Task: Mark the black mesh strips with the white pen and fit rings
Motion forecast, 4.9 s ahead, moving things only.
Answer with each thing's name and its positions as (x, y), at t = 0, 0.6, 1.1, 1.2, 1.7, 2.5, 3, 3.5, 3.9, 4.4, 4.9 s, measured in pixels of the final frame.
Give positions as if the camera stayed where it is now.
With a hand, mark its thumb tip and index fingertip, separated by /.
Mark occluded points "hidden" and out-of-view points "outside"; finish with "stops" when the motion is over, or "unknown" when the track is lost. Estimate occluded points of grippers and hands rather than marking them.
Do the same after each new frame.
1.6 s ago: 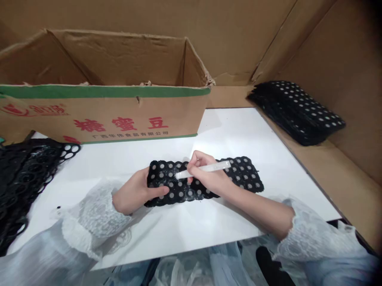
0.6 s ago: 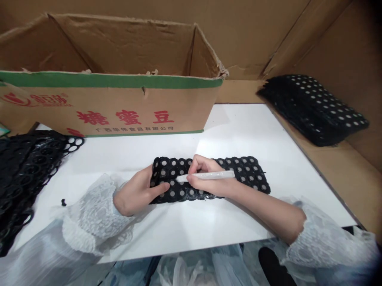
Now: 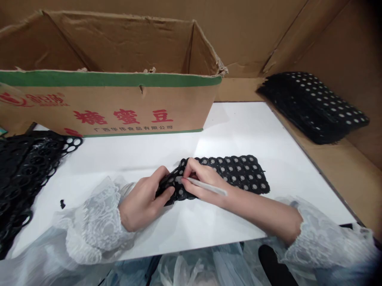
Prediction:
black mesh strip with round discs: (212, 175) (207, 177) (212, 175) (213, 176) (208, 176) (210, 176) (206, 176) (208, 175) (204, 174) stops
white pen: (203, 185) (205, 179) (202, 186) (201, 190) (204, 182) (197, 197) (201, 191) (193, 215) (204, 174) (203, 184) (200, 182)
left hand: (172, 187)/(166, 188) (169, 179)/(162, 180) (171, 186)/(166, 185) (173, 188)/(168, 187) (168, 178)/(161, 179) (167, 183)/(162, 184) (167, 190)/(160, 182) (167, 196)/(163, 189) (165, 188)/(158, 183) (167, 195)/(164, 188) (163, 191)/(161, 191)
right hand: (185, 181)/(189, 179) (188, 181)/(190, 179) (183, 183)/(185, 184) (182, 184)/(183, 185) (179, 183)/(190, 183) (169, 194)/(185, 193) (175, 193)/(188, 188) (172, 193)/(174, 194) (179, 172)/(191, 178) (179, 189)/(185, 185) (180, 187)/(184, 183)

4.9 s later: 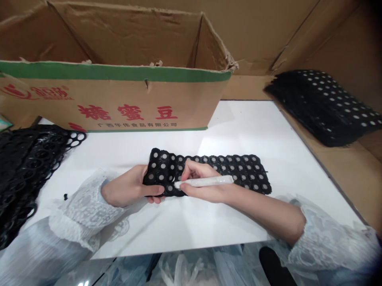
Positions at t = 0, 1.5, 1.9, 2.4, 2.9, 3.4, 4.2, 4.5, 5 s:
white pen: (204, 182) (207, 181) (202, 192) (204, 182) (199, 189) (197, 199) (202, 202) (204, 201) (197, 207)
left hand: (166, 190)/(164, 189) (165, 181)/(158, 188) (169, 190)/(166, 192) (162, 180)/(154, 189) stops
right hand: (183, 186)/(188, 182) (182, 183)/(191, 182) (178, 188)/(185, 189) (176, 184)/(191, 186) (170, 199)/(186, 190) (172, 199)/(182, 192) (176, 199)/(181, 196) (175, 200)/(183, 195) (172, 200)/(180, 196)

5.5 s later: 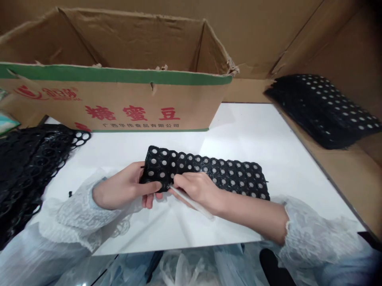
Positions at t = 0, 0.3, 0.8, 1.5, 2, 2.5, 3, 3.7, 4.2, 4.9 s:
black mesh strip with round discs: (208, 173) (206, 172) (206, 173) (206, 171) (205, 174) (204, 177) (205, 177) (206, 177) (203, 180) (203, 182)
white pen: (192, 201) (193, 187) (190, 203) (201, 196) (210, 161) (212, 153) (219, 155) (214, 164) stops
left hand: (166, 185)/(162, 188) (163, 182)/(161, 188) (163, 179)/(158, 183) (160, 176)/(156, 179) (159, 174)/(159, 178) (164, 168)/(157, 183) (164, 154)/(162, 143) (164, 160)/(171, 163) (162, 160)/(167, 163) (175, 162)/(171, 170)
right hand: (171, 189)/(178, 191) (174, 188)/(184, 191) (173, 195)/(173, 192) (178, 189)/(181, 190) (190, 163)/(193, 168) (195, 154)/(197, 158) (197, 154)/(198, 153) (194, 160)/(200, 161) (193, 158)/(196, 172) (196, 161)/(204, 177)

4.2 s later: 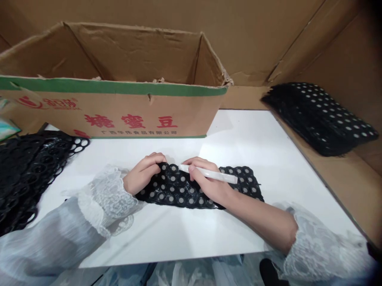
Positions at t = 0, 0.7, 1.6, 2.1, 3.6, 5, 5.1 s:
white pen: (209, 173) (211, 172) (208, 164) (206, 167) (205, 173) stops
left hand: (159, 168)/(164, 171) (172, 170)/(168, 177) (168, 166)/(162, 176) (168, 165)/(161, 176) (166, 166)/(166, 174) (173, 179)/(168, 177) (173, 177)/(167, 176)
right hand: (190, 166)/(193, 180) (193, 169)/(200, 185) (189, 163)/(199, 176) (188, 163)/(195, 183) (187, 166)/(195, 177) (187, 171)/(196, 184) (187, 171)/(197, 184)

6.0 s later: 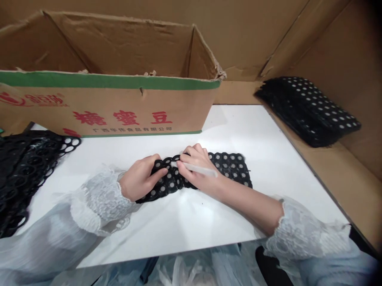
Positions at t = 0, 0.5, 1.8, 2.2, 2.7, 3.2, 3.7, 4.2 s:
black mesh strip with round discs: (196, 172) (195, 173) (187, 181) (184, 180) (185, 180) (184, 177) (183, 178) (182, 180)
white pen: (195, 168) (200, 168) (196, 180) (193, 187) (193, 187) (182, 195) (195, 156) (183, 164)
left hand: (167, 169)/(158, 173) (167, 165)/(164, 167) (164, 174)/(152, 179) (161, 173)/(157, 181) (161, 171)/(160, 177) (159, 174)/(146, 179) (153, 167)/(143, 163) (143, 184)/(139, 177)
right hand: (178, 163)/(184, 171) (182, 167)/(187, 179) (177, 176)/(178, 180) (175, 187)/(179, 184) (176, 186)/(179, 186) (171, 186)/(171, 190) (179, 166)/(180, 163) (169, 176)/(172, 173)

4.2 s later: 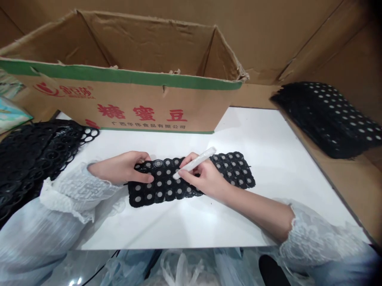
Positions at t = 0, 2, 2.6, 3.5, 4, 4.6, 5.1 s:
white pen: (195, 162) (193, 165) (192, 202) (189, 212) (187, 213) (187, 197) (198, 178)
right hand: (181, 172)/(184, 170) (176, 178)/(183, 177) (174, 197)/(179, 194) (175, 192)/(173, 198) (175, 191)/(173, 197) (170, 190)/(175, 192) (177, 181)/(185, 180)

